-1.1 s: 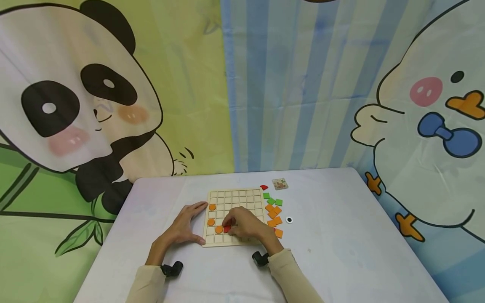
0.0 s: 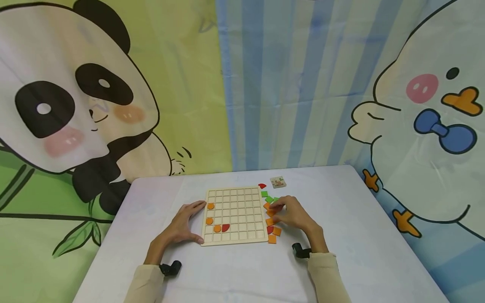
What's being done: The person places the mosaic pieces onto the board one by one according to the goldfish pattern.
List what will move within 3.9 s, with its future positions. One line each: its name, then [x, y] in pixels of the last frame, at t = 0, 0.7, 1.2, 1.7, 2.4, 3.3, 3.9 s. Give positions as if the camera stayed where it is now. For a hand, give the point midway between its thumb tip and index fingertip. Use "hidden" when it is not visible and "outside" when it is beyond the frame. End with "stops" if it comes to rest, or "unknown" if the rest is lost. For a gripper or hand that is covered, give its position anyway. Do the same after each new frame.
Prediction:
round black-and-white eye tile: [287, 218] [287, 218] [286, 216] [266, 215] [237, 217] [227, 218] [225, 219]
right hand: [269, 216] [285, 221] [284, 218] [264, 217] [234, 219] [224, 219] [223, 220]

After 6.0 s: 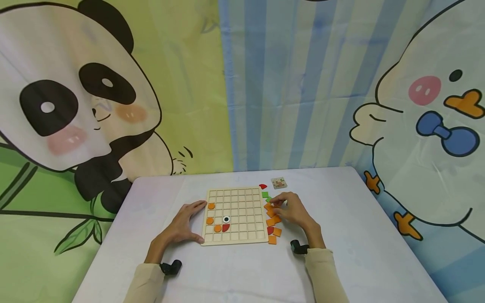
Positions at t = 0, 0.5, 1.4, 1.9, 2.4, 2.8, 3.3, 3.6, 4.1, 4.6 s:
orange square tile: [276, 209] [276, 209] [276, 209] [276, 209] [278, 213] [275, 210] [259, 209] [248, 210] [231, 210] [226, 213]
right hand: [270, 208] [276, 209] [276, 209] [275, 210] [279, 213] [275, 212] [258, 211] [246, 211] [229, 211] [225, 212]

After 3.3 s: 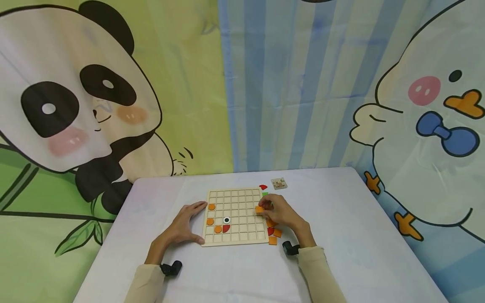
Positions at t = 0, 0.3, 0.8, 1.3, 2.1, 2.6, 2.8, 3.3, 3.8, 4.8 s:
orange square tile: [259, 210] [248, 210] [231, 210] [227, 213] stops
right hand: [259, 212] [247, 212] [229, 212] [226, 213] [224, 212] [223, 225] [221, 229] [221, 230] [223, 231] [224, 228]

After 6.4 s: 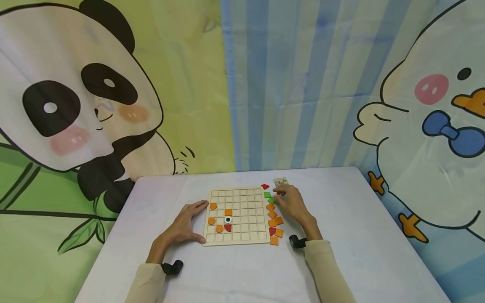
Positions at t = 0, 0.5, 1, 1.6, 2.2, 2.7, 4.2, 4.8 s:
red quarter-circle tile: [265, 186] [265, 186] [270, 188] [270, 189] [251, 191] [232, 200] [229, 206] [229, 206]
right hand: [272, 194] [264, 187] [268, 190] [268, 189] [248, 193] [230, 201] [228, 202] [262, 204]

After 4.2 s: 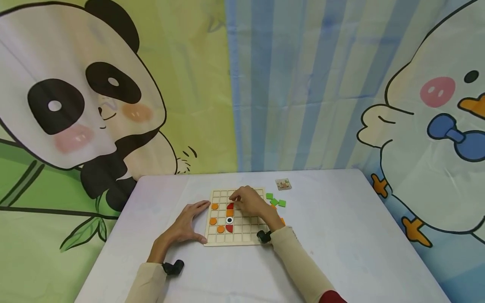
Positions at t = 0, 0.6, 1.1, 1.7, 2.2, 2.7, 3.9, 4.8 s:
orange square tile: [281, 222] [281, 222] [281, 222] [276, 216] [256, 223] [244, 227] [238, 229] [238, 229]
right hand: [230, 202] [264, 205] [281, 224] [275, 220] [256, 227] [244, 231] [237, 232] [272, 215]

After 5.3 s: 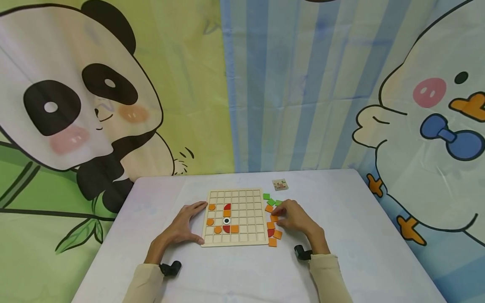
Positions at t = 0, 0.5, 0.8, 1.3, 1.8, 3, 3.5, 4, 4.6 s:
orange square tile: [274, 218] [276, 220] [276, 216] [255, 218] [237, 220] stops
orange square tile: [269, 209] [269, 209] [269, 209] [269, 209] [269, 209] hidden [271, 212] [273, 214] [254, 211]
right hand: [273, 221] [275, 222] [274, 219] [252, 220] [235, 221] [256, 207] [272, 214] [274, 215] [255, 213]

